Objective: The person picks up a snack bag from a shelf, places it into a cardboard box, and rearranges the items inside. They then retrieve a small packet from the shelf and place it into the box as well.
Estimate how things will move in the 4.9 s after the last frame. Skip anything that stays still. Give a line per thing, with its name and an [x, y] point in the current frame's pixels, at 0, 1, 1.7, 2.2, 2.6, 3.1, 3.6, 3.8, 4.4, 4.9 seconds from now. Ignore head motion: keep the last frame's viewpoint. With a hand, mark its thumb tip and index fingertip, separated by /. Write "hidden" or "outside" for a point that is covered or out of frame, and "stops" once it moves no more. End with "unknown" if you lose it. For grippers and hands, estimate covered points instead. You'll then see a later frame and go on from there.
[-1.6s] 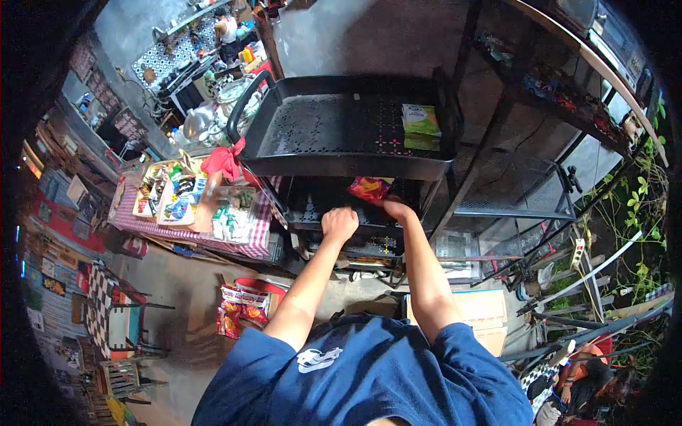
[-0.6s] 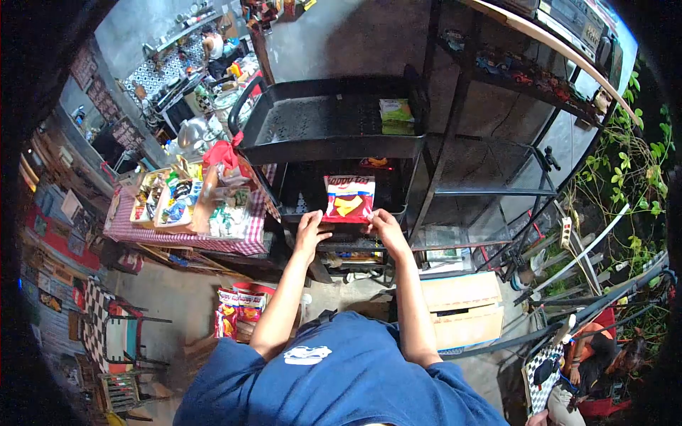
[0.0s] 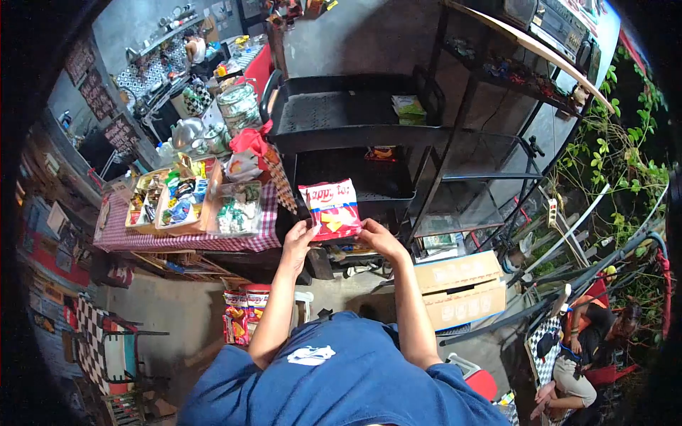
red Happy Tos chip bag: [331, 210] [272, 311] [349, 383] [359, 400] [336, 406] [270, 406] [233, 383] [217, 374] [240, 374] [260, 357]
left hand: [316, 227]/[319, 221] [270, 321]/[269, 308] [329, 384]/[331, 371] [336, 399]/[338, 393] [314, 403]/[316, 395] [269, 397]/[274, 392] [218, 377]/[222, 375] [203, 368]/[206, 365] [226, 369]/[230, 360] [240, 351]/[241, 346]
right hand: [357, 230]/[357, 231] [301, 303]/[302, 276] [375, 373]/[383, 373] [386, 389]/[394, 387] [362, 393]/[371, 397] [285, 409]/[288, 401] [263, 395]/[266, 382] [241, 392]/[245, 383] [258, 386]/[262, 381] [273, 364]/[275, 359]

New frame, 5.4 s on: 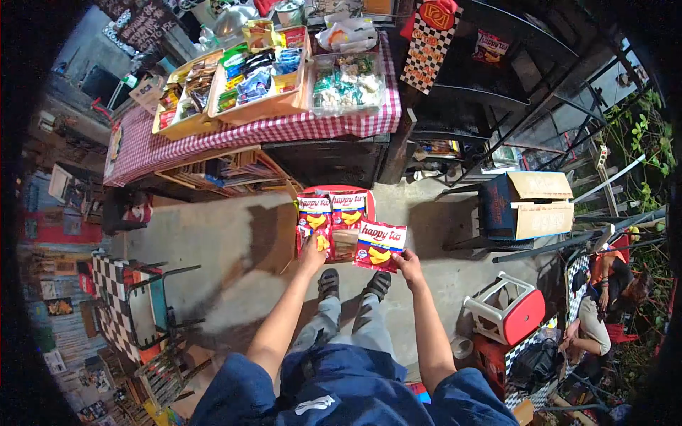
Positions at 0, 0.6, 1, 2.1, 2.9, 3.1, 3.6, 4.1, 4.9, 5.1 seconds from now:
red Happy Tos chip bag: [379, 246] [355, 243] [347, 243] stops
left hand: [325, 249]/[319, 233] [313, 260]/[318, 241] [308, 257]/[317, 243] [322, 268]/[329, 252] [329, 304]/[331, 302] [338, 292]/[339, 289] [397, 298]/[393, 295] [413, 283]/[407, 283] [471, 178]/[468, 177] [487, 126]/[487, 125]
right hand: [392, 254]/[392, 251] [366, 247]/[367, 246] [359, 246]/[363, 244] [368, 275]/[375, 269] [381, 320]/[386, 319] [393, 317]/[397, 313] [460, 308]/[461, 307] [455, 294]/[453, 293] [487, 196]/[484, 192] [502, 153]/[500, 146]

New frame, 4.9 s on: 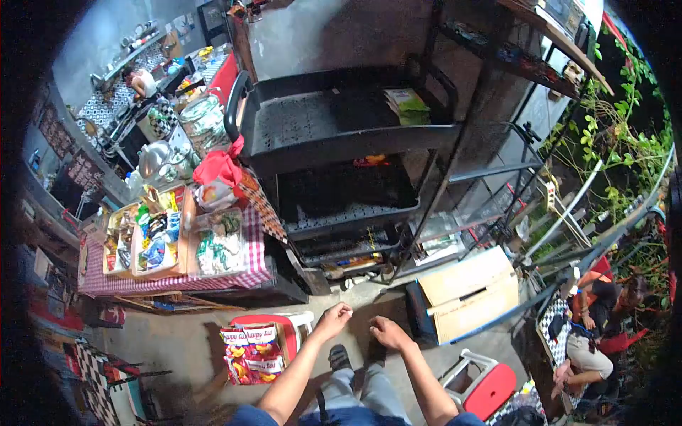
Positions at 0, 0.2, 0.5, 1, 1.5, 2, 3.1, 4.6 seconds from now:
red Happy Tos chip bag: [371, 161] [371, 161] [371, 161] [371, 147] [371, 145] [369, 149] [373, 193] [410, 316]
left hand: [351, 314]/[350, 312] [349, 264]/[352, 261] [362, 201]/[361, 197] [368, 162]/[360, 148] [380, 161]/[363, 139] [369, 158]/[361, 147] [363, 186]/[357, 193] [398, 314]/[393, 301]
right hand: [372, 328]/[372, 322] [378, 283]/[377, 275] [386, 215]/[385, 202] [386, 170]/[391, 144] [382, 176]/[386, 151] [382, 174]/[380, 154] [389, 210]/[391, 190] [433, 291]/[438, 291]

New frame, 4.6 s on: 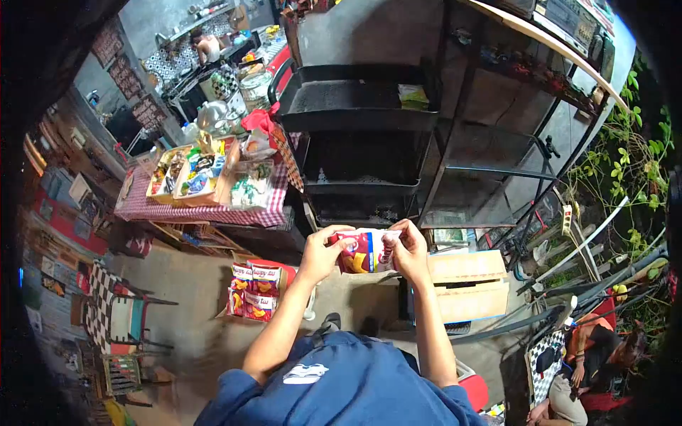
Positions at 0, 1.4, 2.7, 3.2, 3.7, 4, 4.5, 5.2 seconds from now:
red Happy Tos chip bag: [364, 250] [254, 305] [210, 305] [192, 271] [221, 265] [229, 269] [235, 271] [238, 273]
left hand: [352, 241]/[352, 232] [235, 301]/[245, 297] [204, 303]/[206, 302] [191, 279]/[192, 262] [220, 275]/[224, 273] [228, 279]/[231, 277] [232, 278]/[231, 270] [234, 281]/[233, 271]
right hand: [388, 235]/[392, 236] [274, 311]/[276, 306] [220, 322]/[226, 316] [199, 286]/[208, 278] [232, 275]/[241, 270] [246, 293]/[257, 281] [254, 298]/[264, 288] [251, 301]/[260, 290]

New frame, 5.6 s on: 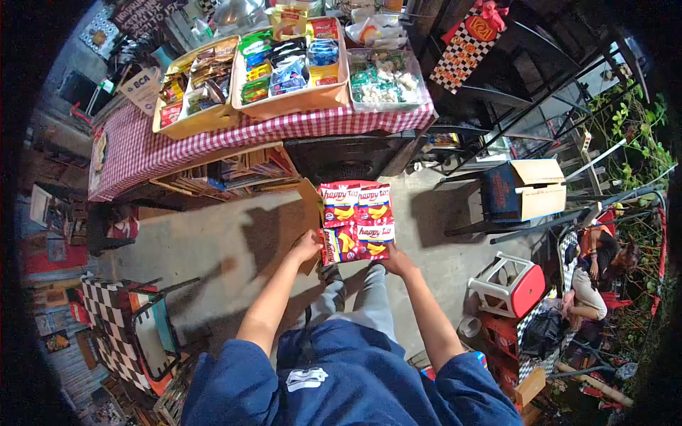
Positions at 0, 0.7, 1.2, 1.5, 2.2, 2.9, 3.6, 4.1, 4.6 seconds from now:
left hand: [323, 246]/[316, 236] [324, 302]/[318, 302] [363, 290]/[356, 287] [365, 315]/[356, 316] [390, 277]/[384, 282] [427, 213]/[424, 216] [512, 127]/[505, 123] [582, 52]/[577, 46] [550, 30]/[544, 24]
right hand: [382, 256]/[386, 242] [395, 299]/[397, 287] [436, 312]/[435, 306] [454, 300]/[453, 297] [467, 280]/[464, 277] [481, 219]/[478, 217] [531, 137]/[526, 124] [586, 61]/[583, 43] [554, 42]/[551, 22]

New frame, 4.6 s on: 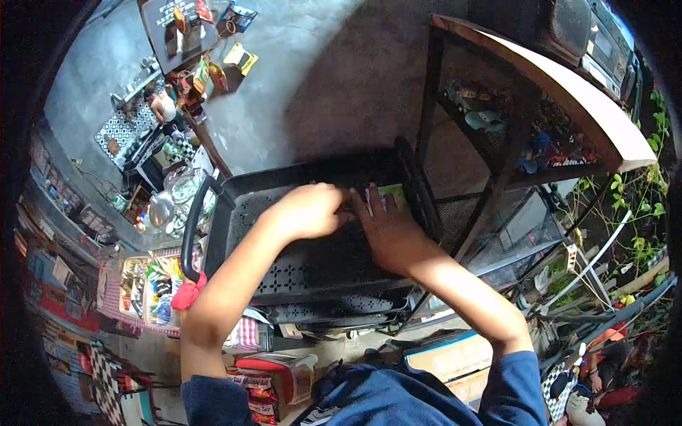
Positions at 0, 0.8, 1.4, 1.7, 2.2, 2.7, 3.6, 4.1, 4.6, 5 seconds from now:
small green and white packet: [392, 208] [367, 228] [339, 233] [342, 243] [336, 311] [298, 378] outside outside outside outside
left hand: [346, 219]/[347, 202] [343, 236]/[337, 220] [323, 236]/[319, 212] [340, 265]/[340, 233] [316, 331]/[317, 316] [280, 386]/[287, 384] outside outside outside outside
right hand: [377, 230]/[361, 188] [368, 234]/[358, 199] [363, 246]/[346, 224] [378, 255]/[357, 234] [366, 334]/[346, 310] [306, 391]/[305, 383] outside outside outside outside

